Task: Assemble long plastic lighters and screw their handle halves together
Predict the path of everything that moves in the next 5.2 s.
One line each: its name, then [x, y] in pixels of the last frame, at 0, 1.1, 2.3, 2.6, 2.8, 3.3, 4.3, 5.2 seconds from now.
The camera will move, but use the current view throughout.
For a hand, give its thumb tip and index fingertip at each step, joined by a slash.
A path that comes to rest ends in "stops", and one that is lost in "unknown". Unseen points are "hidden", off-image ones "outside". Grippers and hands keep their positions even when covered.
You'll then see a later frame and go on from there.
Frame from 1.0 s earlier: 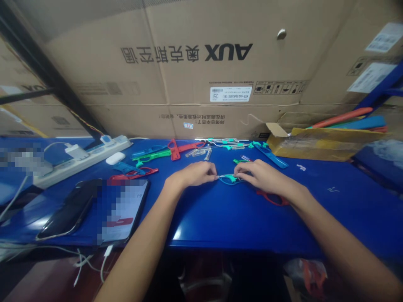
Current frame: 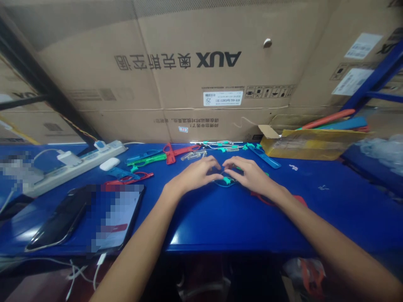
small clear lighter fuel tank: [204, 154] hidden [203, 159] [204, 159] [212, 156] [221, 164] [226, 167] [226, 165]
small white plastic part: [292, 166] [292, 166] [273, 152] [256, 152] [240, 152] [236, 157] [229, 167] [229, 164]
left hand: [223, 177]/[222, 173] [212, 165]/[210, 159] [200, 158]/[197, 158] [200, 162]/[199, 161] [209, 159]/[207, 152] [225, 168]/[223, 163] [229, 169]/[227, 167] [230, 169]/[228, 166]
right hand: [227, 171]/[223, 170] [290, 165]/[293, 166] [273, 152]/[273, 156] [251, 152]/[246, 152] [241, 155]/[238, 157] [231, 159]/[230, 158] [229, 163]/[229, 166] [230, 163]/[230, 167]

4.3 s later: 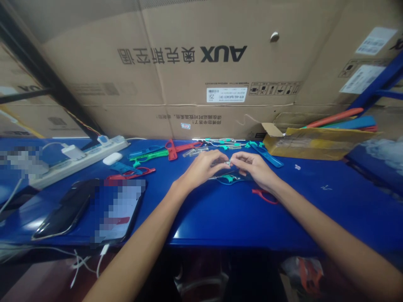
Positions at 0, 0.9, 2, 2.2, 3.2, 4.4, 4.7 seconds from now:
small clear lighter fuel tank: [227, 164] [228, 163] [232, 163] [234, 157] [240, 173] [235, 174] [234, 174]
left hand: [231, 166]/[229, 164] [231, 166]/[229, 163] [233, 168]/[233, 162] [232, 164]/[237, 158] [230, 173]/[231, 176] [223, 174]/[226, 177] [223, 174]/[225, 177]
right hand: [231, 161]/[231, 163] [232, 160]/[231, 164] [237, 157]/[233, 160] [239, 156]/[231, 153] [244, 182]/[242, 184] [235, 178]/[230, 176] [235, 178]/[229, 176]

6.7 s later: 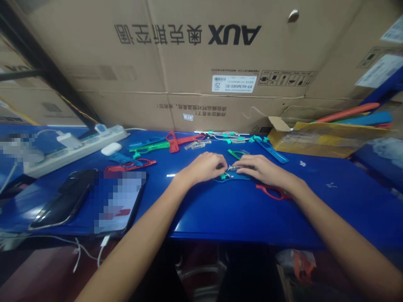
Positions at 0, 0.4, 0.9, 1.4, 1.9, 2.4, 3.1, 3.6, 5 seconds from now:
blue lighter body with metal nozzle and green trigger: [225, 176] [225, 176] [221, 175] [216, 175] [215, 176] [215, 176] [214, 177] [212, 174] [219, 172]
blue plastic handle cover half: [274, 153] [274, 153] [274, 153] [274, 153] [274, 153] [274, 153] [274, 153] [274, 153] [267, 157]
small clear lighter fuel tank: [235, 169] [234, 168] [232, 168] [228, 171] [226, 172] [224, 174] hidden hidden [230, 169]
left hand: [225, 168]/[226, 171] [224, 167]/[226, 171] [221, 168]/[220, 163] [214, 182]/[214, 174] [212, 182]/[212, 172] [212, 181]/[212, 171] [210, 182]/[207, 176] [212, 182]/[205, 175] [214, 186]/[213, 166]
right hand: [236, 171]/[230, 170] [235, 171]/[228, 170] [234, 170]/[231, 169] [232, 174]/[227, 172] [232, 172]/[224, 172] [230, 174]/[216, 172] [228, 175]/[216, 174] [217, 187]/[216, 173] [284, 161]/[273, 160]

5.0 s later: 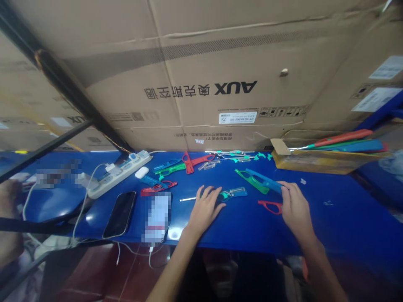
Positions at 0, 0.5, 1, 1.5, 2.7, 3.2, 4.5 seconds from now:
blue lighter body with metal nozzle and green trigger: [228, 194] [231, 214] [226, 212] stops
blue plastic handle cover half: [267, 182] [242, 211] [240, 206] [238, 210] [237, 211] [242, 203] [236, 212]
left hand: [225, 205]/[223, 188] [218, 214]/[215, 199] [213, 208]/[216, 207] [214, 208]/[217, 207] [217, 211]/[219, 204] [225, 218]/[221, 203] [216, 209]/[217, 205]
right hand: [281, 188]/[273, 183] [244, 215]/[246, 202] [242, 211]/[244, 204] [241, 216]/[239, 204] [237, 215]/[235, 203] [246, 209]/[244, 199] [239, 217]/[236, 206]

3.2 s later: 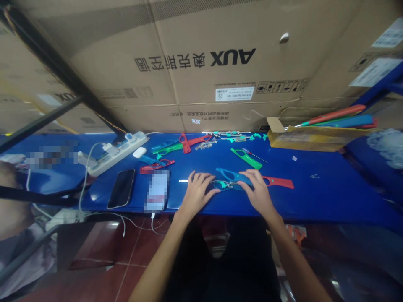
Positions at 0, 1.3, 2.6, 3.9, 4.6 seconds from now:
blue lighter body with metal nozzle and green trigger: [223, 185] [221, 186] [220, 185] [214, 206] [245, 206]
blue plastic handle cover half: [236, 176] [230, 185] [228, 185] [219, 214] [242, 216]
left hand: [219, 190]/[216, 177] [212, 182]/[213, 179] [211, 182]/[213, 181] [204, 196]/[216, 193] [244, 211]/[251, 223]
right hand: [239, 181]/[238, 173] [232, 188]/[230, 179] [230, 187]/[228, 180] [213, 222]/[213, 227] [252, 198]/[247, 192]

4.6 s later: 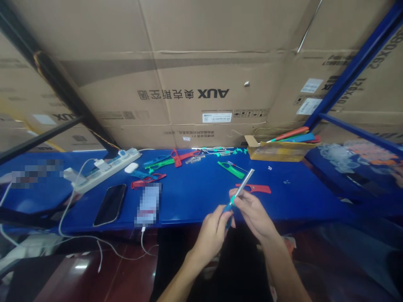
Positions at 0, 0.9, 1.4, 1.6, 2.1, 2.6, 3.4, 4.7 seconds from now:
blue lighter body with metal nozzle and green trigger: [230, 207] [238, 219] [204, 196] [201, 194] [202, 188] [196, 186] [198, 184] [196, 187]
blue plastic handle cover half: [228, 216] [234, 238] [207, 209] [204, 208] [203, 201] [200, 196] [200, 191] [200, 197]
small metal screw: hidden hidden [289, 182] [287, 182] [287, 183] [207, 207] [206, 207] hidden
left hand: [230, 212]/[236, 223] [242, 209]/[243, 201] [207, 189]/[209, 187] [205, 188]/[206, 186] [206, 189]/[204, 183] [203, 183]/[199, 180] [206, 186]/[195, 176] [198, 183]/[198, 183]
right hand: [235, 198]/[231, 195] [242, 201]/[235, 197] [294, 183]/[295, 182] [290, 182]/[292, 182] [288, 180]/[289, 183] [209, 204]/[209, 209] [207, 207]/[207, 212] [206, 211]/[202, 205]

